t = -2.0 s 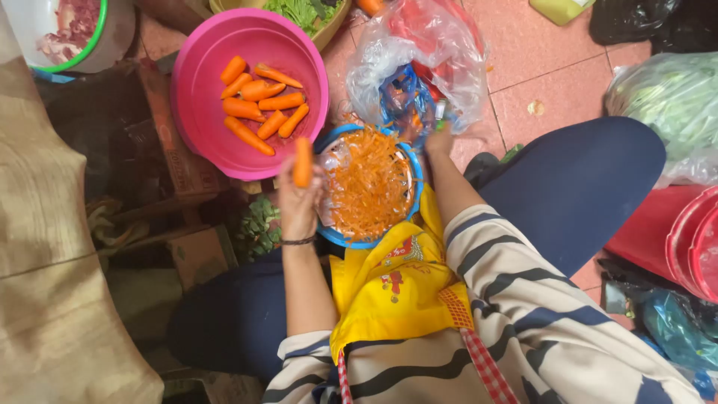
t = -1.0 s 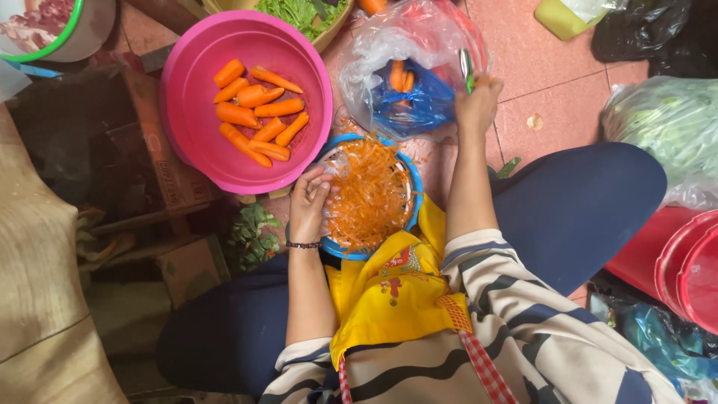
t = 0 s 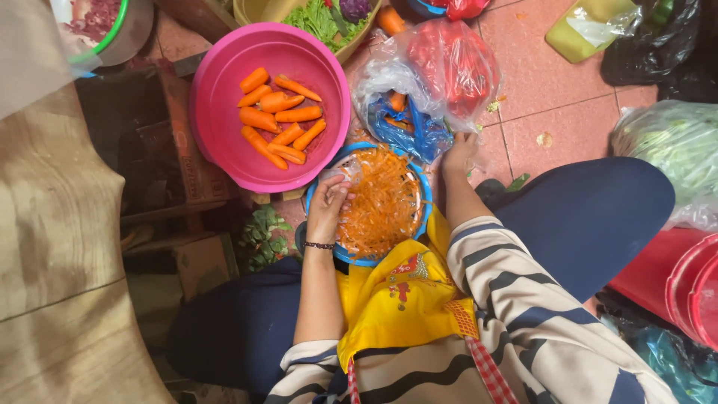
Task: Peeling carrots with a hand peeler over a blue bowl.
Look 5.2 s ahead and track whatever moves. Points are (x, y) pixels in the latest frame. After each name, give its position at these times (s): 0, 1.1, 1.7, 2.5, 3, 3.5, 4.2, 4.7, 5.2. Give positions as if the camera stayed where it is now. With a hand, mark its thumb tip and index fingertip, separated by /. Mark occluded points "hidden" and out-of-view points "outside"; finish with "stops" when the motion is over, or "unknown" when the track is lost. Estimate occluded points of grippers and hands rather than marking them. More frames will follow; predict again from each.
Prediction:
green hand peeler: hidden (397, 170) (349, 212) (366, 180) (341, 212) (343, 219) (362, 174) (356, 181) (355, 182)
long curved carrot: hidden (365, 168) (343, 192) (367, 203) (339, 191) (337, 193) (357, 204) stops
blue plastic bag: (408, 126) (382, 116) stops
clear plastic bag: (424, 90) (408, 127) stops
left hand: (343, 189)/(341, 177) (344, 181)/(350, 166) (325, 186)/(328, 184) (359, 191)/(357, 182) (324, 182)/(325, 175) (324, 182)/(330, 176) (345, 189)/(354, 181) stops
right hand: (458, 131)/(460, 136) (365, 182)/(386, 163) (358, 225)/(360, 218) (380, 191)/(375, 183) (357, 220)/(353, 210) (356, 226)/(353, 216) (375, 185)/(378, 178) (369, 195)/(373, 187) (368, 195)/(369, 185)

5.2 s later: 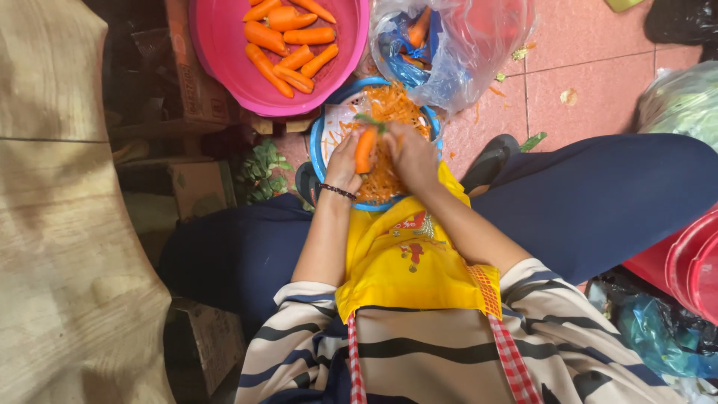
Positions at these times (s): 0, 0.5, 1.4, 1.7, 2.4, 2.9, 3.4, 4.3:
green hand peeler: (371, 121) (361, 139) (358, 161) (391, 117) (361, 156) (362, 152) (370, 133) (384, 131)
left hand: (353, 131)/(364, 128) (353, 135)/(360, 132) (339, 134)/(353, 129) (350, 135)/(366, 130) (346, 131)/(363, 122) (342, 131)/(354, 121) (354, 135)/(362, 124) (342, 130)/(354, 115)
right hand: (383, 137)/(386, 127) (373, 150)/(377, 144) (372, 172)/(371, 164) (402, 134)/(402, 129) (374, 166)/(382, 167) (375, 165)/(377, 164) (382, 143)/(388, 138) (390, 151)/(394, 151)

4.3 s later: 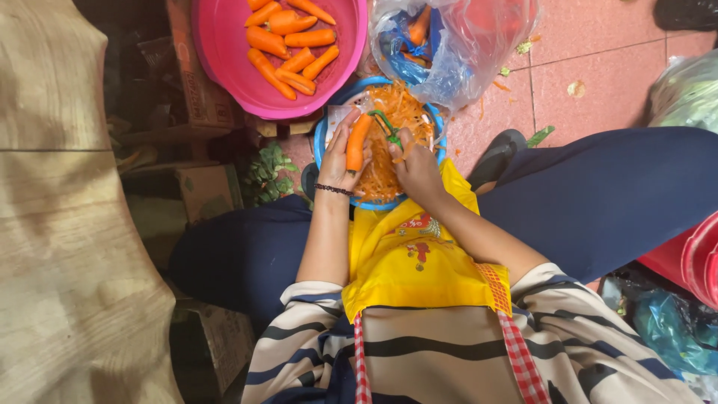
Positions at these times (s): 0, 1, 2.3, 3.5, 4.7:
green hand peeler: (386, 126) (356, 152) (363, 133) (373, 133) (352, 160)
long curved carrot: (357, 143) (353, 139) (362, 147) (357, 145) (342, 139)
left hand: (343, 125)/(356, 109) (339, 123)/(349, 112) (354, 127)/(364, 117) (341, 128)/(345, 120) (322, 125)/(326, 115)
right hand: (392, 146)/(396, 145) (369, 162)/(375, 156) (378, 147)/(384, 141) (394, 156)/(390, 138) (376, 174)/(374, 168)

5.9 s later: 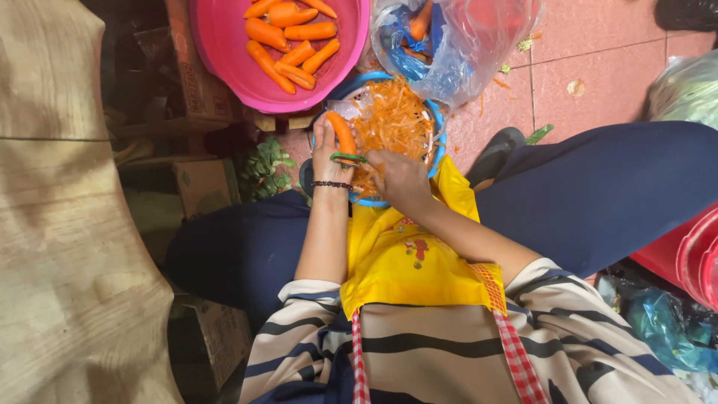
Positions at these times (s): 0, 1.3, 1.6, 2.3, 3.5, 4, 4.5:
green hand peeler: (350, 158) (368, 120) (351, 155) (376, 121) (415, 110) (394, 77) (409, 21)
long curved carrot: (344, 136) (361, 151) (348, 148) (361, 154) (393, 154) (297, 47) outside
left hand: (324, 121)/(328, 115) (348, 130)/(351, 124) (331, 129)/(335, 122) (351, 133)/(354, 128) (392, 171)/(384, 170) (327, 118)/(278, 96) (366, 129)/(358, 110)
right hand: (374, 175)/(368, 160) (388, 139)/(385, 124) (372, 170)/(369, 157) (391, 142)/(390, 132) (400, 123)/(405, 121) (389, 89)/(393, 79) (401, 36)/(405, 22)

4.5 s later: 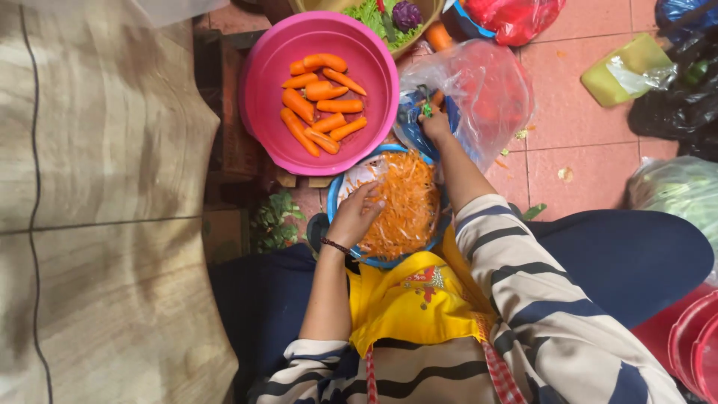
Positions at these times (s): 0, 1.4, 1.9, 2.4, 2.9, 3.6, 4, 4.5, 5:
green hand peeler: (425, 103) (395, 214) (408, 190) (426, 183) (424, 188) (514, 139) (486, 118) (533, 104) (546, 106)
thick unpeeled carrot: (435, 100) (373, 199) (382, 201) (392, 205) (392, 216) (374, 203) (385, 190) (442, 112) (441, 93)
blue plastic bag: (424, 119) (424, 119) (424, 119) (424, 119) (424, 119) (424, 119) (444, 132) (491, 134) (500, 126)
clear plastic bag: (467, 101) (467, 101) (467, 101) (467, 101) (467, 101) (463, 117) (457, 104) (468, 117) (477, 112)
bunch of unpeeled carrots: hidden hidden hidden hidden hidden (421, 134) (430, 128) (463, 142) (458, 136)
left hand: (383, 205)/(377, 184) (372, 193)/(367, 186) (367, 187)/(372, 182) (393, 205)/(389, 189) (382, 197)/(388, 188) (374, 202)/(368, 190) (385, 192)/(375, 177) (450, 116)/(433, 105) (450, 102)/(459, 97)
right hand: (416, 115)/(421, 103) (379, 227)/(399, 226) (400, 202)/(407, 211) (418, 198)/(411, 195) (415, 187)/(409, 199) (501, 144)/(504, 143) (475, 133)/(469, 131) (513, 125)/(512, 120) (527, 115)/(525, 114)

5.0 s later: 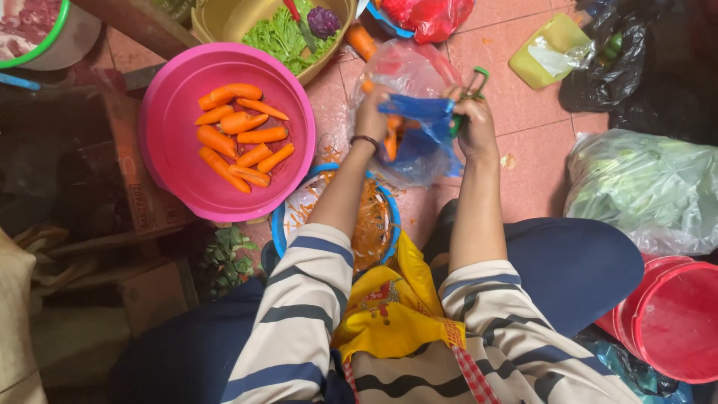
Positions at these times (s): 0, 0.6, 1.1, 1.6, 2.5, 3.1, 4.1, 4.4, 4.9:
green hand peeler: (470, 95) (433, 101) (467, 99) (378, 143) (434, 80) (433, 79) (551, 111) (514, 128) (566, 99)
blue plastic bag: (420, 130) (413, 144) (433, 114) (378, 133) (408, 119) (453, 109) (637, 65) (620, 77) (612, 34)
clear plastic bag: (408, 110) (400, 107) (417, 89) (397, 103) (391, 111) (391, 111) (389, 101) (390, 106) (394, 108)
bunch of unpeeled carrots: (392, 139) hidden hidden hidden hidden (374, 145) (383, 127) stops
left hand: (386, 100)/(394, 93) (391, 123)/(395, 96) (412, 139)/(390, 98) (355, 128)/(363, 126) (354, 103)/(352, 101) (378, 82)/(381, 53) (350, 135)/(353, 136) (356, 123)/(352, 113) (376, 146)/(368, 132)
right hand: (454, 107)/(453, 106) (425, 111)/(421, 111) (460, 85)/(463, 78) (375, 157)/(380, 158) (416, 92)/(420, 90) (414, 100)/(425, 74) (616, 106)/(596, 110) (563, 135)/(531, 120) (638, 122)/(601, 63)

